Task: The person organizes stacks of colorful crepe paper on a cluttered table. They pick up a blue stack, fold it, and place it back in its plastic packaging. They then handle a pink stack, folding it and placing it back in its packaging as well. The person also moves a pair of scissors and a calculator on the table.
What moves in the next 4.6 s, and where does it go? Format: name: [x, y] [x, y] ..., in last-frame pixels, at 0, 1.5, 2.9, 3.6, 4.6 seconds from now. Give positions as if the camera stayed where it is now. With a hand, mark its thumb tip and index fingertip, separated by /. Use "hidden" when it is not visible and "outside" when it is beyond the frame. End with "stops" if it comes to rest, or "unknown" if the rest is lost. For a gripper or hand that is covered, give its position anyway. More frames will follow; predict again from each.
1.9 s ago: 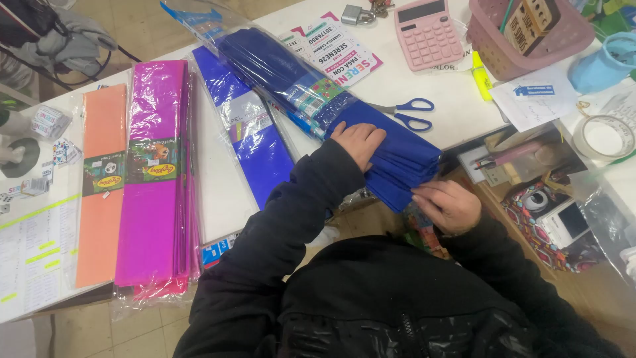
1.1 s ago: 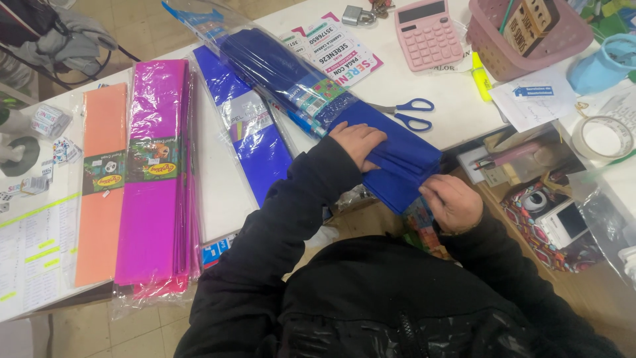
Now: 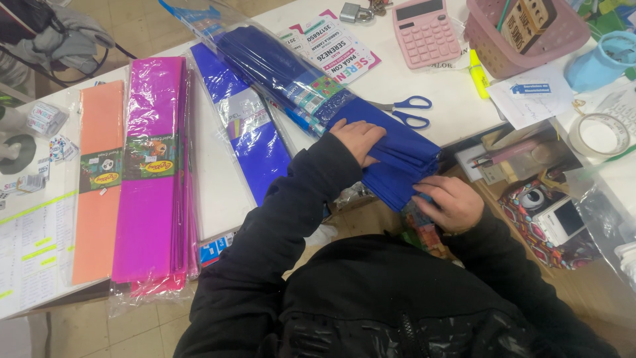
left hand: [375, 162]/[383, 133] [379, 160]/[382, 129] [371, 167]/[385, 134] [374, 169]/[386, 134] [344, 130]/[325, 107]
right hand: [417, 199]/[416, 186] [419, 189]/[414, 184] [405, 207]/[414, 202] [416, 207]/[399, 200] [448, 181]/[410, 186]

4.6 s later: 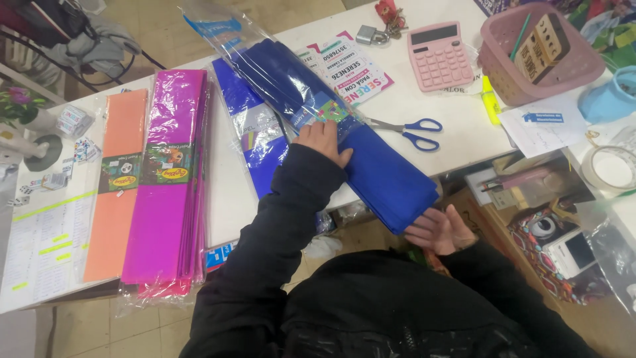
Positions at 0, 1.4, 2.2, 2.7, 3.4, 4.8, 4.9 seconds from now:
navy crepe paper pack (Luma): [328, 124] [309, 100] [313, 106] [311, 99] [310, 98] [302, 95] [297, 77]
left hand: [349, 151]/[332, 127] [358, 226]/[355, 194] [348, 215]/[351, 197] [346, 198]/[338, 200] [344, 196]/[338, 200] [337, 164]/[314, 147] [348, 151]/[325, 132]
right hand: [453, 207]/[415, 208] [401, 209]/[398, 201] [384, 191]/[384, 185] [370, 182]/[381, 179] [362, 184]/[385, 179] [360, 167]/[366, 140] [365, 163]/[369, 134]

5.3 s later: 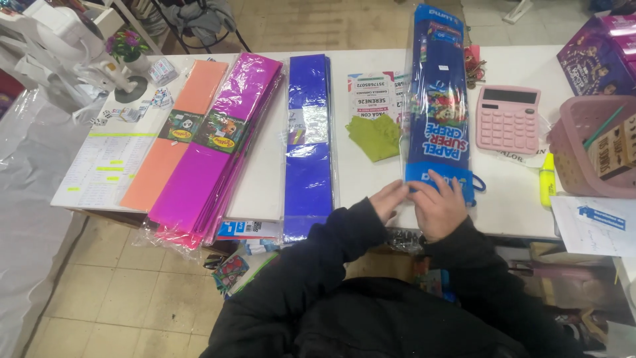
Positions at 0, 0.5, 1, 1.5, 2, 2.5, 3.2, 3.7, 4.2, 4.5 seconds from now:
navy crepe paper pack (Luma): [439, 107] [422, 117] stops
left hand: [399, 188]/[404, 184] [282, 223]/[265, 202] [294, 219]/[287, 212] [309, 217]/[305, 214] [305, 213]/[304, 209] [309, 230]/[308, 225] [319, 214]/[321, 208] [291, 216]/[295, 213] [303, 231]/[304, 205] [319, 219]/[317, 207]
right hand: [417, 201]/[410, 193] [348, 222]/[340, 210] [308, 195]/[310, 187] [306, 198]/[317, 188] [307, 196]/[318, 188] [305, 197]/[318, 188] [330, 218]/[330, 193] [323, 216]/[326, 196] [314, 240]/[316, 221] [377, 226]/[380, 221]

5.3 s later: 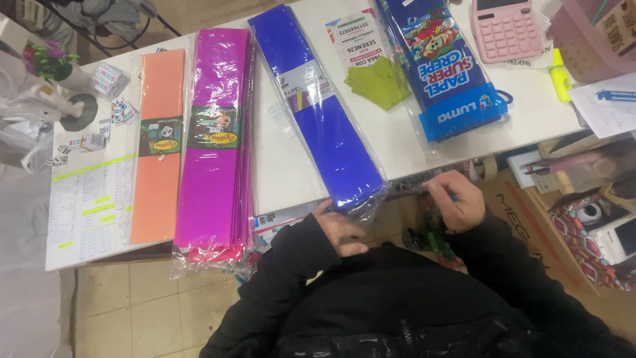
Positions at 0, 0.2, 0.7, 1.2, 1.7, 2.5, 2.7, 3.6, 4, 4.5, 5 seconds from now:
royal blue crepe paper pack: [311, 97] [311, 101] [313, 108] [334, 116] [360, 134] [370, 131] stops
left hand: [363, 245]/[362, 236] [353, 225]/[349, 218] [367, 214]/[362, 209] [370, 203]/[363, 199] [353, 129]/[352, 126] [422, 231]/[436, 216] [426, 220]/[433, 212] [427, 212]/[440, 191] [428, 202]/[426, 190] [424, 236]/[433, 224] [427, 222]/[434, 215]
right hand: [433, 183]/[434, 180] [378, 227]/[371, 216] [388, 226]/[389, 217] [407, 193]/[423, 219] [444, 228]/[442, 227] [466, 209]/[444, 205] [480, 210]/[447, 209] [492, 208]/[449, 210] stops

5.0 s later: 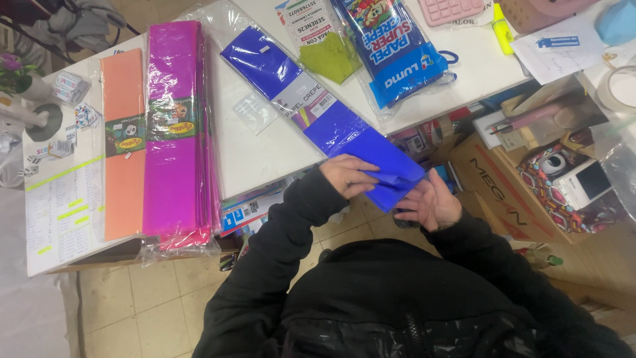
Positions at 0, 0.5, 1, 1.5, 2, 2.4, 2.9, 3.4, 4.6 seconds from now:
left hand: [370, 189]/[376, 181] [352, 155]/[350, 153] [368, 205]/[376, 189] [369, 182]/[373, 174] [357, 161]/[355, 156] [369, 206]/[382, 189] [373, 199]/[382, 183] [374, 194]/[379, 186] [368, 161]/[368, 150]

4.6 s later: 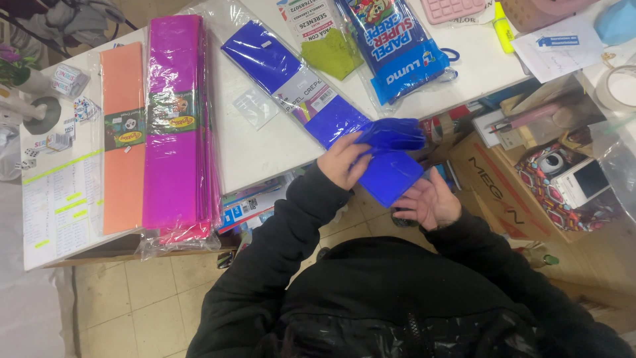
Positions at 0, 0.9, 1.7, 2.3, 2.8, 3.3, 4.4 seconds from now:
royal blue crepe paper pack: [311, 103] [311, 103] [309, 102] [309, 103] [308, 102] [296, 97] [260, 70]
left hand: [368, 157]/[369, 147] [367, 196]/[372, 184] [360, 190]/[374, 182] [370, 176]/[370, 170] [351, 153]/[341, 134] [345, 160]/[347, 151] [316, 179]/[314, 174]
right hand: [437, 166]/[397, 174] [437, 166]/[397, 178] [435, 166]/[396, 178] [434, 166]/[396, 176] [405, 177]/[387, 181] [387, 169]/[379, 164] [369, 159]/[351, 141]

